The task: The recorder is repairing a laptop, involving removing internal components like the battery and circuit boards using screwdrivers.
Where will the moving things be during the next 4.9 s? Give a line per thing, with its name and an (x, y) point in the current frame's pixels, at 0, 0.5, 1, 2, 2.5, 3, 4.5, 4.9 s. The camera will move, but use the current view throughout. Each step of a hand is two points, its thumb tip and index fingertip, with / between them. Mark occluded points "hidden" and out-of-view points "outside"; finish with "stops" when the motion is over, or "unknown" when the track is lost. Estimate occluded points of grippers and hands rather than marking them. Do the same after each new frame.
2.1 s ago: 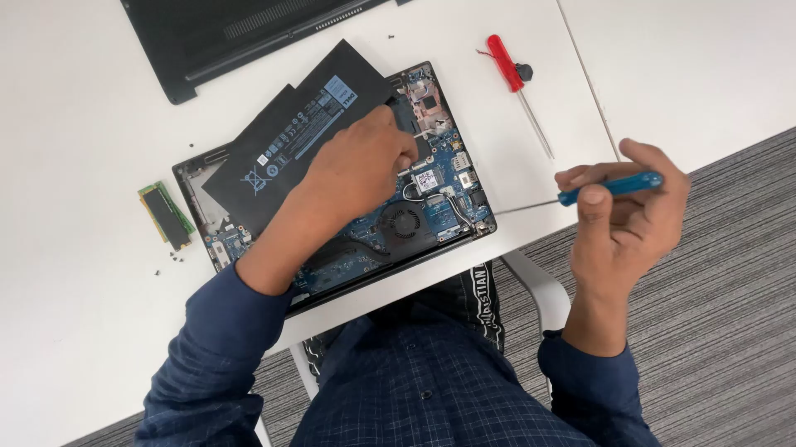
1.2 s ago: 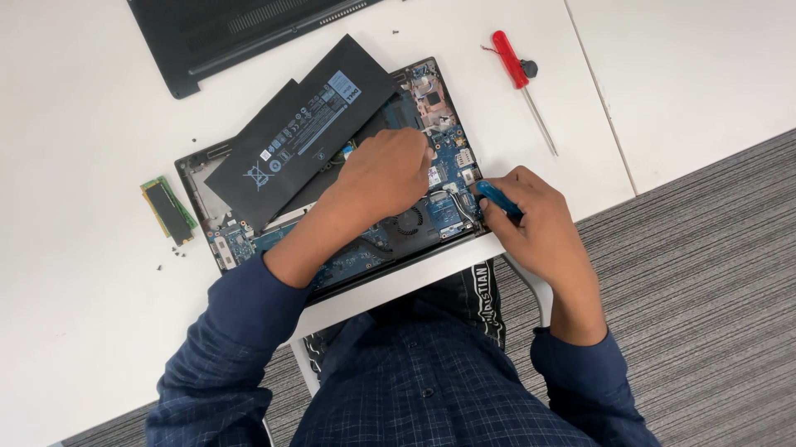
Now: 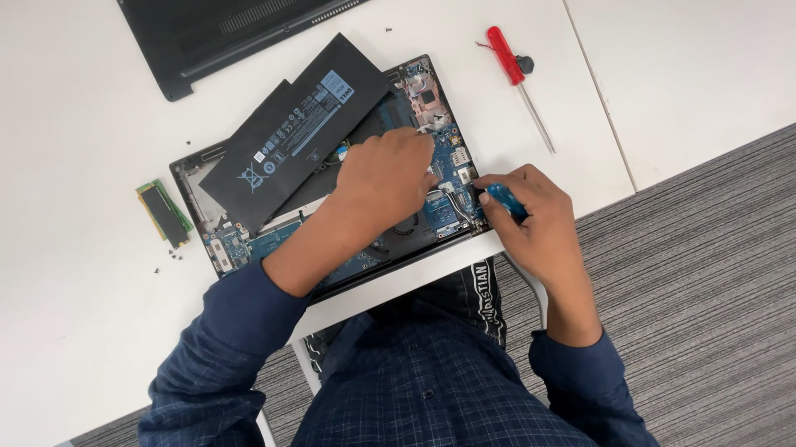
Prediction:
blue-handled screwdriver: (507, 202) (462, 163) (441, 156) (537, 151) (565, 147) (479, 148) (464, 150) (464, 150)
left hand: (431, 182)/(417, 163) (415, 172)/(413, 170) (412, 171)/(411, 165) (406, 178)/(412, 165) (430, 185)/(419, 169) (436, 171)/(452, 152) (438, 168)/(446, 166) (443, 169)/(448, 165)
right hand: (485, 199)/(478, 181) (444, 168)/(461, 163) (439, 175)/(457, 169) (521, 154)/(504, 138) (580, 139)/(597, 115) (479, 147)/(512, 104) (465, 154)/(479, 106) (465, 152)/(480, 105)

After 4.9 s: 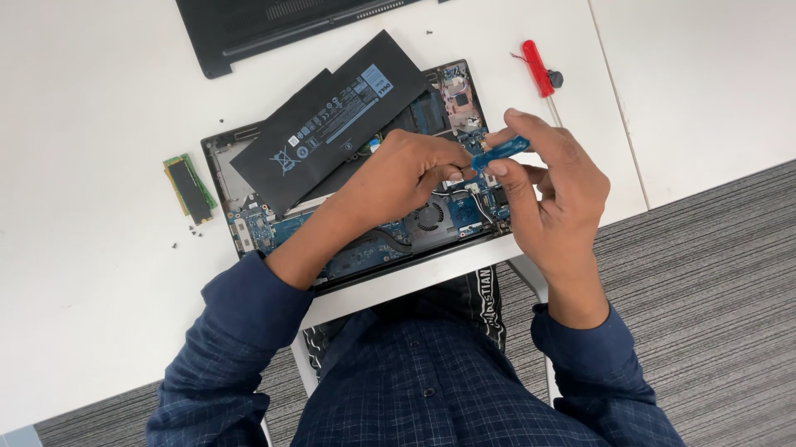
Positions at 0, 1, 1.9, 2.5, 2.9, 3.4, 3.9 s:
blue-handled screwdriver: (491, 155) (473, 170) (473, 157) (474, 156) (475, 161) (464, 160) (472, 160)
left hand: (462, 173)/(467, 170) (447, 178)/(455, 178) (465, 179)/(457, 174) (464, 174)/(461, 164) (471, 180)/(463, 165) (473, 175)/(434, 168) (466, 172)/(451, 165)
right hand: (492, 157)/(511, 112) (456, 176)/(474, 154) (473, 161)/(482, 129) (485, 151)/(491, 126) (474, 163)/(502, 131) (466, 165)/(483, 139) (463, 169)/(487, 139)

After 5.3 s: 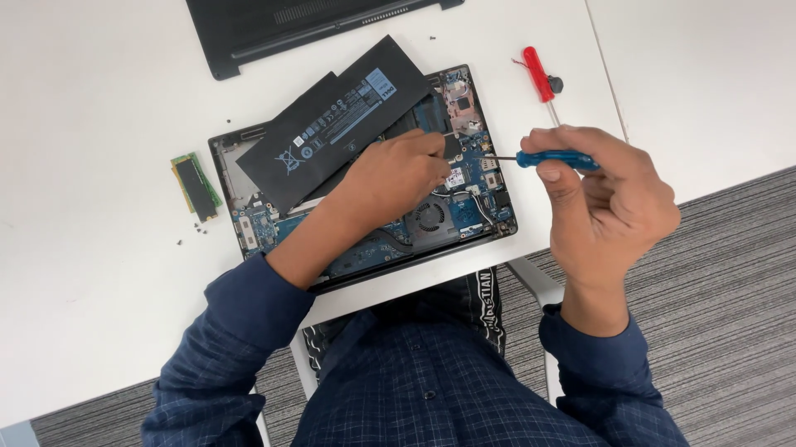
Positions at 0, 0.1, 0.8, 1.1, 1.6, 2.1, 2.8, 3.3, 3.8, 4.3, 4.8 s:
blue-handled screwdriver: (541, 159) (540, 159) (551, 162) (526, 165) (459, 184) (459, 183) (457, 181) (450, 178) (487, 166) (403, 181) (263, 211)
small silver metal bracket: hidden hidden (448, 160) (448, 160) hidden hidden hidden hidden (441, 167) (355, 190) (192, 235)
left hand: (443, 176)/(437, 181) (446, 174)/(435, 181) (414, 170)/(410, 161) (206, 160)/(211, 176) (149, 238)/(146, 235) (161, 237)/(155, 228) (167, 233)/(161, 229) (213, 196)/(205, 186) (438, 183)/(434, 166) (349, 192)/(353, 190) (191, 244)/(198, 239)
right hand: (542, 156)/(569, 128) (544, 156)/(568, 129) (562, 153)/(585, 127) (487, 148)/(494, 139) (442, 184)/(434, 167) (441, 184)/(439, 173) (435, 182)/(440, 174) (437, 181)/(442, 173) (453, 152)/(449, 162) (362, 184)/(364, 192) (226, 223)/(229, 227)

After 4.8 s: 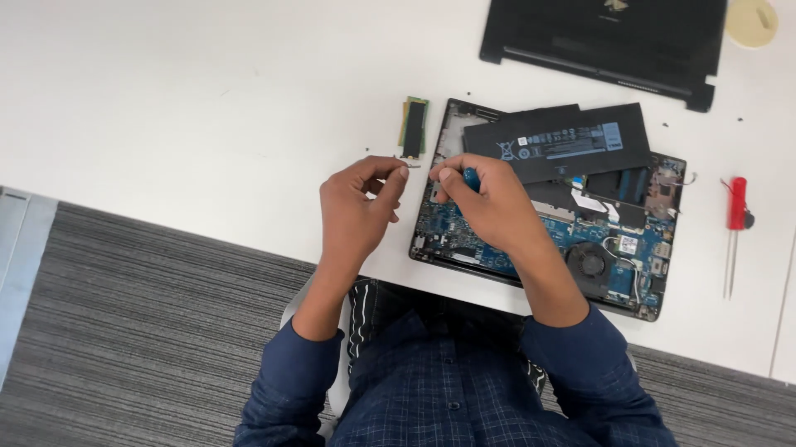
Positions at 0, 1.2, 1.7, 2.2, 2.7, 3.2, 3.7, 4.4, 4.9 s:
blue-handled screwdriver: (473, 181) (456, 164) (644, 216) (752, 299) (755, 274) outside (663, 270) stops
small silver metal bracket: (409, 165) hidden (377, 178) stops
left hand: (406, 171)/(408, 170) (394, 176)/(376, 169) (564, 236)/(570, 203) (654, 276)/(671, 270) (670, 269)/(682, 264) (607, 247)/(607, 248) (602, 246)/(591, 245) (605, 253)/(595, 246) (605, 247)/(596, 241)
right hand: (440, 172)/(432, 175) (424, 161)/(418, 155) (616, 191)/(598, 184) outside/(784, 288) (759, 268)/(784, 268) (780, 262)/(795, 258) (643, 268)/(648, 247) (634, 270)/(637, 246) (633, 269)/(636, 246)

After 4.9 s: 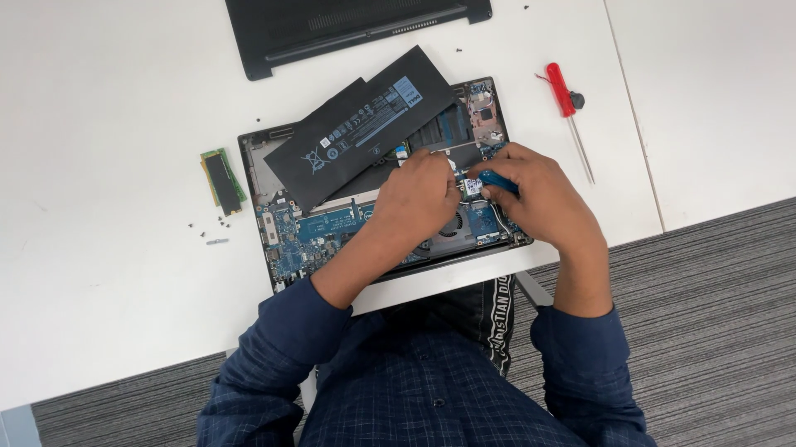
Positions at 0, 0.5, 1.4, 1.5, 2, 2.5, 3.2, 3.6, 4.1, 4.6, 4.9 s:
blue-handled screwdriver: (502, 183) (504, 183) (500, 184) (501, 184) (501, 184) (503, 185) (554, 228) (586, 267) (607, 280) (648, 245) (594, 205)
black and white antenna wires: (494, 209) (494, 209) (492, 210) (492, 210) (491, 210) (489, 208) (508, 225) (552, 266) (559, 271) (553, 298) (521, 225)
left hand: (451, 188)/(443, 187) (448, 185)/(443, 187) (450, 193)/(437, 195) (451, 194)/(439, 196) (452, 198)/(441, 205) (456, 223)/(443, 227) (486, 194)/(483, 195) (489, 214)/(496, 202) (510, 259)/(525, 252) (514, 268)/(513, 259) (498, 248)/(514, 229)
right hand: (483, 194)/(474, 173) (483, 195)/(474, 172) (482, 195)/(469, 175) (480, 196)/(469, 175) (479, 196)/(468, 175) (481, 197)/(471, 175) (518, 237)/(509, 225) (562, 277)/(543, 261) (569, 286)/(562, 274) (601, 240)/(600, 220) (549, 201)/(548, 179)

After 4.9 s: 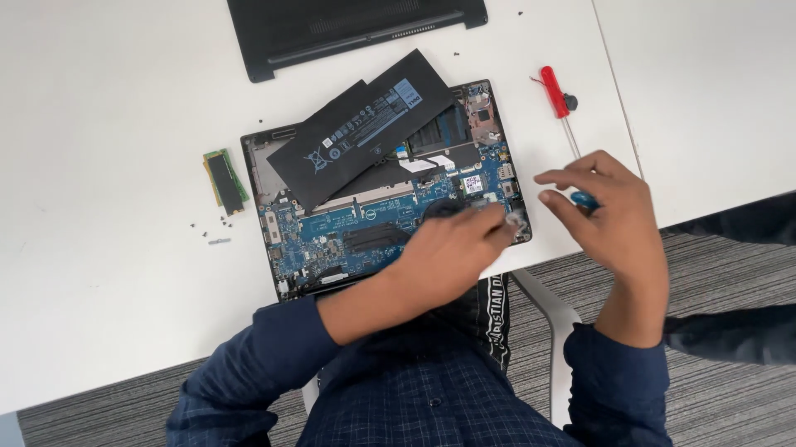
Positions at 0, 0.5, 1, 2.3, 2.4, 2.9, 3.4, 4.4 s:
blue-handled screwdriver: (585, 201) (609, 159) (550, 171) (566, 121) (573, 127) (533, 123) (528, 128) hidden
red-handled screwdriver: (562, 117) (562, 117) (562, 117) (562, 117) (562, 117) (562, 117) (562, 97) (498, 73)
black and white antenna wires: (514, 221) (496, 197) stops
left hand: (491, 242)/(507, 224) (462, 190)/(462, 169) (450, 182)/(462, 177) (447, 177)/(454, 176) (453, 178)/(457, 176) (457, 177)/(460, 174) (458, 174)/(461, 169) (478, 187)/(469, 184)
right hand: (541, 197)/(540, 175) (671, 121)/(611, 143) (523, 154)/(520, 140) (532, 115)/(526, 104) (583, 75)/(555, 77) (513, 100)/(542, 84) (550, 109)/(574, 101) (509, 70)/(508, 65)

